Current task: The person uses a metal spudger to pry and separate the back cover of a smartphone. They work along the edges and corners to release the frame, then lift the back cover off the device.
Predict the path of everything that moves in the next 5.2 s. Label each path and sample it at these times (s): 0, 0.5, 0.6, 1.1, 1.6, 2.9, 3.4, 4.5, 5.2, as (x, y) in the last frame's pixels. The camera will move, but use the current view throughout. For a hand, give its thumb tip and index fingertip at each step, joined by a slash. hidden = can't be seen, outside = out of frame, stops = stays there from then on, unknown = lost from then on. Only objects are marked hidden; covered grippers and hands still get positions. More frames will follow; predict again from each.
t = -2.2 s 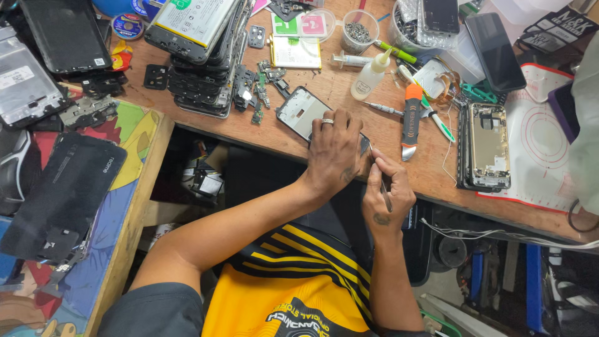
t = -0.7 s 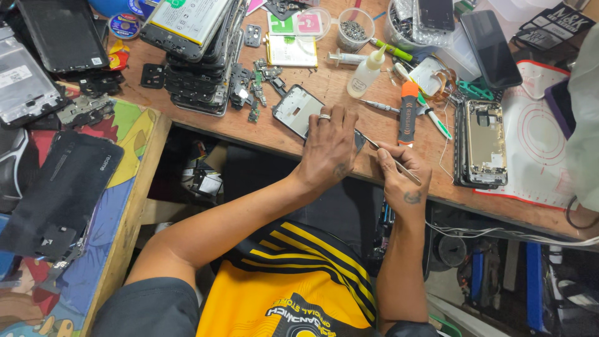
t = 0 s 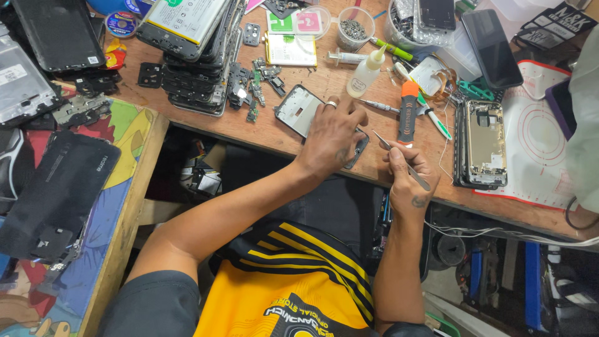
thin metal spudger: (402, 161) (389, 171) (388, 171) (380, 170) (390, 164) (377, 179) (377, 166) (386, 160) (414, 173)
left hand: (361, 135)/(362, 124) (357, 132)/(357, 128) (358, 131)/(357, 126) (356, 131)/(356, 125) (351, 130)/(356, 112) (344, 145)/(338, 116) (341, 151)/(336, 118) (340, 146)/(336, 116) (349, 145)/(350, 119)
right hand: (394, 150)/(391, 146) (385, 159)/(384, 155) (384, 159)/(384, 155) (376, 159)/(379, 154) (380, 153)/(381, 146) (375, 166)/(375, 164) (369, 154)/(369, 151) (376, 151)/(374, 148) (409, 163)/(407, 160)

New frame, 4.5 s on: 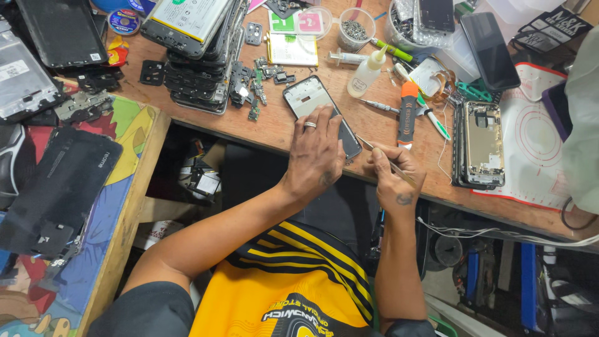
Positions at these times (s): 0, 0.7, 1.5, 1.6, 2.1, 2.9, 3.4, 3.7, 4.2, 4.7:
thin metal spudger: (386, 160) (414, 173) (382, 149) (381, 147) (389, 139) (380, 152) (378, 153) (381, 150) (382, 174) (372, 191)
left hand: (341, 146)/(337, 116) (350, 145)/(351, 118) (339, 145)/(332, 139) (339, 143)/(334, 138) (338, 138)/(335, 131) (348, 129)/(353, 123) (342, 116)/(356, 108) (351, 128)/(345, 117) (349, 165)/(344, 120) (343, 147)/(345, 123)
right hand: (376, 151)/(374, 148) (409, 163)/(407, 160) (360, 150)/(368, 139) (357, 142)/(366, 137) (374, 121)/(371, 128) (360, 147)/(366, 135) (358, 146)/(365, 135) (370, 142)/(378, 125) (375, 169)/(378, 154) (367, 177)/(365, 170)

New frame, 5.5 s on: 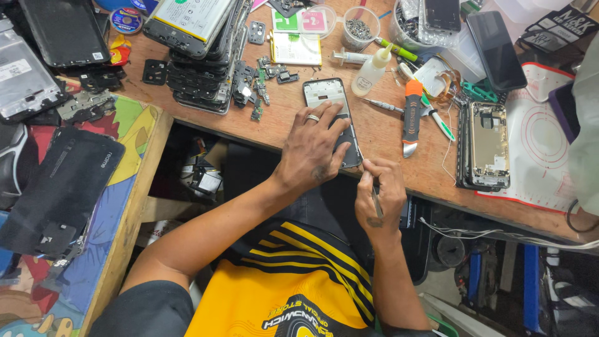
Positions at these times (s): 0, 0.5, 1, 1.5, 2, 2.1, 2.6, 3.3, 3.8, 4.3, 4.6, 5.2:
thin metal spudger: (372, 185) (372, 178) (382, 163) (384, 159) (391, 159) (390, 161) (380, 167) (384, 167) (386, 167) (395, 175) (390, 179) (390, 169)
left hand: (346, 147)/(346, 121) (344, 145)/(345, 120) (345, 145)/(345, 119) (344, 144)/(346, 119) (351, 142)/(349, 123) (352, 141)/(350, 130) (353, 128)/(355, 118) (351, 129)/(355, 121) (353, 126)/(350, 119) (372, 138)/(363, 134) (357, 152)/(345, 148) (333, 124)/(313, 119)
right hand: (368, 171)/(366, 165) (370, 163)/(367, 154) (375, 152)/(370, 145) (378, 150)/(372, 143) (386, 152)/(381, 141) (384, 153)/(379, 144) (375, 160)/(373, 149) (378, 158)/(377, 148) (379, 157)/(377, 147) (392, 166)/(386, 154) (393, 177)/(379, 164) (389, 163)/(383, 149)

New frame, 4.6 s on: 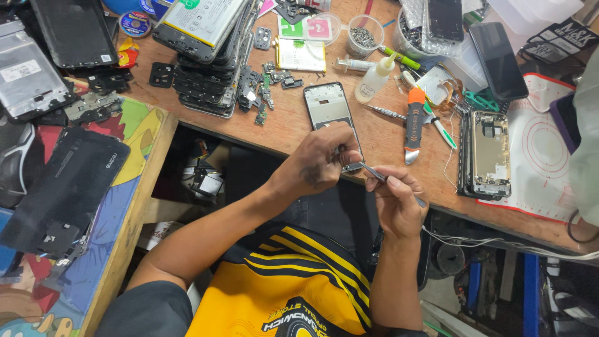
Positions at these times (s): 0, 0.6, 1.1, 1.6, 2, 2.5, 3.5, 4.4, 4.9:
thin metal spudger: (391, 183) (392, 174) (372, 175) (373, 175) (375, 172) (374, 175) (377, 163) (370, 176) (364, 166)
left hand: (359, 156)/(348, 152) (336, 128)/(317, 124) (349, 146)/(343, 113) stops
right hand: (394, 182)/(381, 169) (390, 168)/(385, 154) (370, 166)/(366, 153) (371, 164)/(368, 153) (373, 160)/(369, 149) (371, 164)/(368, 153) (371, 155)/(369, 144) (367, 167)/(365, 156) (361, 161)/(359, 148)

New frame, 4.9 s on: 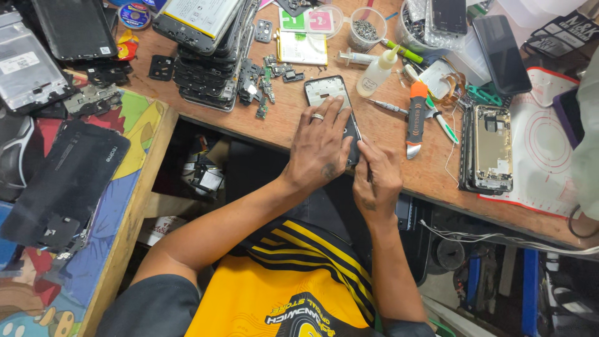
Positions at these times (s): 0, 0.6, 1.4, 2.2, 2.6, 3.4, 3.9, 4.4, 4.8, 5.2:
thin metal spudger: (365, 161) (365, 159) (384, 162) (393, 167) (379, 164) (390, 172) (377, 167) (377, 158) (385, 155) (397, 154)
left hand: (349, 139)/(347, 106) (350, 139)/(347, 106) (359, 134)/(358, 132) (361, 121)/(357, 117) (362, 106)/(350, 108) (353, 139)/(350, 102) (353, 140)/(348, 102) (352, 139)/(347, 101) (351, 139)/(348, 102) (353, 139)/(356, 109)
right hand: (362, 156)/(361, 143) (362, 156)/(362, 142) (381, 156)/(377, 146) (387, 157)/(390, 141) (363, 155)/(373, 137) (381, 160)/(385, 148) (369, 155)/(373, 152) (369, 145)/(372, 142) (373, 144)/(375, 141) (383, 145)/(388, 142)

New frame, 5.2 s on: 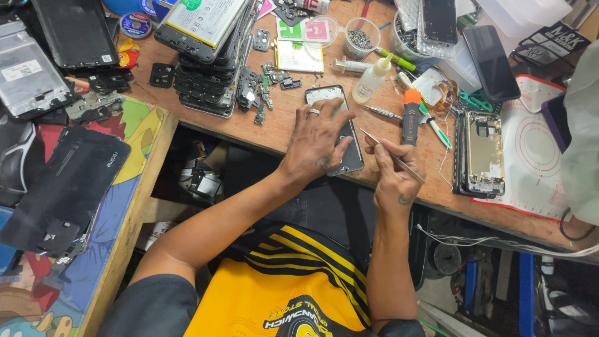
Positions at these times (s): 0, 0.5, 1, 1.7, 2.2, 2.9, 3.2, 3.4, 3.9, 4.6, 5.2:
thin metal spudger: (392, 155) (386, 161) (385, 162) (380, 162) (371, 161) (372, 152) (378, 150) (382, 148) (370, 159) (373, 153) (381, 156)
left hand: (349, 141)/(352, 112) (353, 140)/(352, 125) (355, 123)/(353, 118) (351, 119)/(351, 109) (335, 122)/(355, 100) (335, 123)/(355, 97) (342, 116)/(353, 104) (341, 119)/(352, 106) (343, 125)/(355, 106) (344, 126)/(358, 105) (353, 129)/(353, 124)
right hand: (379, 147)/(383, 144) (375, 153)/(378, 149) (373, 153)/(375, 149) (367, 150)/(371, 148) (364, 149)/(368, 145) (362, 141)/(366, 140) (365, 140)/(368, 141) (367, 137)/(371, 136) (362, 149)/(366, 147) (364, 140)/(369, 142) (369, 145)/(373, 145)

